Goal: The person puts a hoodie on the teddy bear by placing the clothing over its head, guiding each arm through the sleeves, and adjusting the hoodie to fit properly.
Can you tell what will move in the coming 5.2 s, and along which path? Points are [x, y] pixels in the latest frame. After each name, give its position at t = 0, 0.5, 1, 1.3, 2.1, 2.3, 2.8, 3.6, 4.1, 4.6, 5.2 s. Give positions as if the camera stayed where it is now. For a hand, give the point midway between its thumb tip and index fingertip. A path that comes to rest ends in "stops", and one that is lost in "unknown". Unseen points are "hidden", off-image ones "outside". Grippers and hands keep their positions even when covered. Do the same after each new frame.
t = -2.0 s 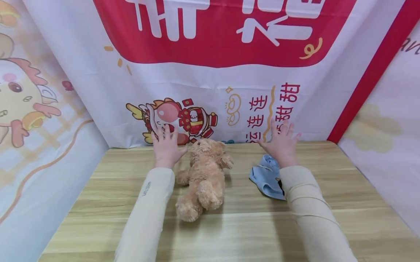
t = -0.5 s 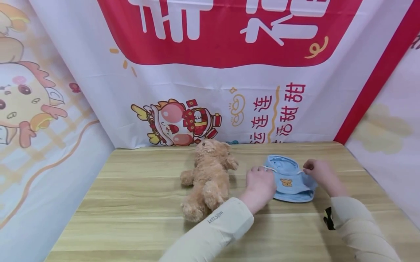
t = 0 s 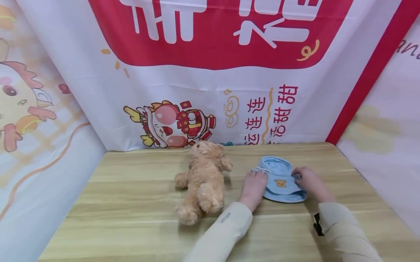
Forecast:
small light blue hoodie: [281, 180] [281, 180] [281, 185] [282, 185] [284, 182] [285, 180] [286, 168] [276, 149] [248, 144] [216, 151] [200, 164]
left hand: [260, 178] [260, 184] [260, 185] [261, 186] [260, 177] [259, 174] [259, 159] [245, 138] [220, 132] [190, 140] [175, 157]
right hand: [290, 178] [287, 180] [285, 181] [286, 182] [288, 171] [288, 168] [291, 153] [280, 134] [255, 131] [226, 139] [210, 151]

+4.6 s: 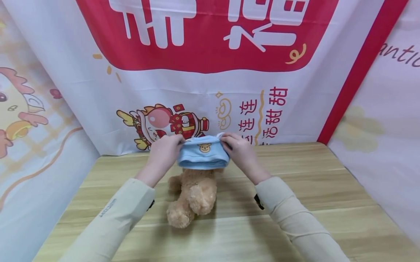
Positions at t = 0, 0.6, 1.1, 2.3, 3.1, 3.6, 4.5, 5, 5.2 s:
tan teddy bear: [198, 182] [198, 182] [195, 187] [218, 185] [231, 186] [225, 181] stops
small light blue hoodie: [203, 152] [191, 165] [193, 168] [215, 167] [228, 167] [228, 167] [224, 159] [219, 147] [217, 139]
left hand: [182, 142] [168, 159] [174, 169] [197, 171] [211, 172] [216, 181] [207, 159] [203, 144] [200, 134]
right hand: [217, 141] [202, 153] [202, 164] [226, 165] [239, 167] [236, 176] [234, 154] [229, 141] [226, 133]

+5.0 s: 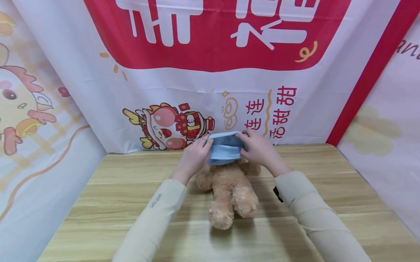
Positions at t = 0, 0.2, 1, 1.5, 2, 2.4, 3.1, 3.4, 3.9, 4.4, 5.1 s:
tan teddy bear: [228, 183] [228, 183] [228, 183] [228, 183] [228, 183] [232, 182] [222, 187] [222, 188] [223, 189] [220, 191] [220, 191]
small light blue hoodie: [224, 148] [223, 139] [221, 129] [221, 145] [226, 146] [225, 148] [225, 147] [223, 145] stops
left hand: [208, 144] [206, 134] [207, 129] [205, 147] [214, 151] [213, 150] [211, 150] [209, 145] [209, 142] [204, 146] [206, 149]
right hand: [235, 142] [232, 133] [234, 126] [232, 144] [235, 147] [234, 147] [235, 142] [231, 142] [231, 141] [232, 144] [232, 154]

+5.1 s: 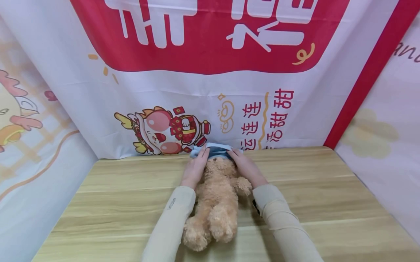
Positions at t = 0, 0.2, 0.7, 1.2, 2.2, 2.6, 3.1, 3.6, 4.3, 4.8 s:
small light blue hoodie: [217, 151] [217, 150] [217, 153] [215, 154] [216, 155] [216, 157] [218, 159] stops
left hand: [202, 153] [203, 154] [202, 158] [203, 163] [212, 169] [207, 169] [206, 168] [204, 171] [207, 167] [207, 169]
right hand: [228, 158] [230, 158] [229, 161] [230, 162] [229, 171] [232, 170] [232, 170] unknown

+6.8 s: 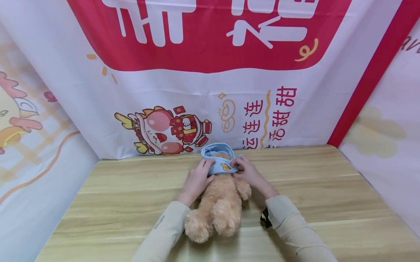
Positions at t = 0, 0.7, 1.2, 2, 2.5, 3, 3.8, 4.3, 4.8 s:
left hand: [212, 168] [208, 174] [206, 179] [218, 172] [220, 182] [220, 183] [208, 171] [204, 171] [203, 172]
right hand: [229, 171] [229, 173] [228, 178] [233, 173] [234, 178] [230, 181] [228, 165] [211, 159] [215, 165]

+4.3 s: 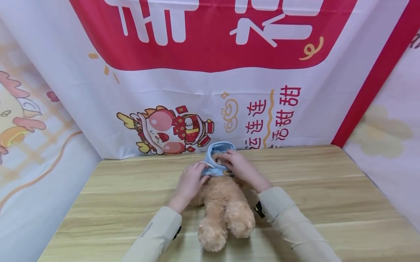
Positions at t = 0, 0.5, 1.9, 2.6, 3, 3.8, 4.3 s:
left hand: [206, 171] [205, 172] [209, 174] [211, 178] [212, 179] [215, 186] [216, 188]
right hand: [214, 160] [218, 165] [236, 173] [235, 180] stops

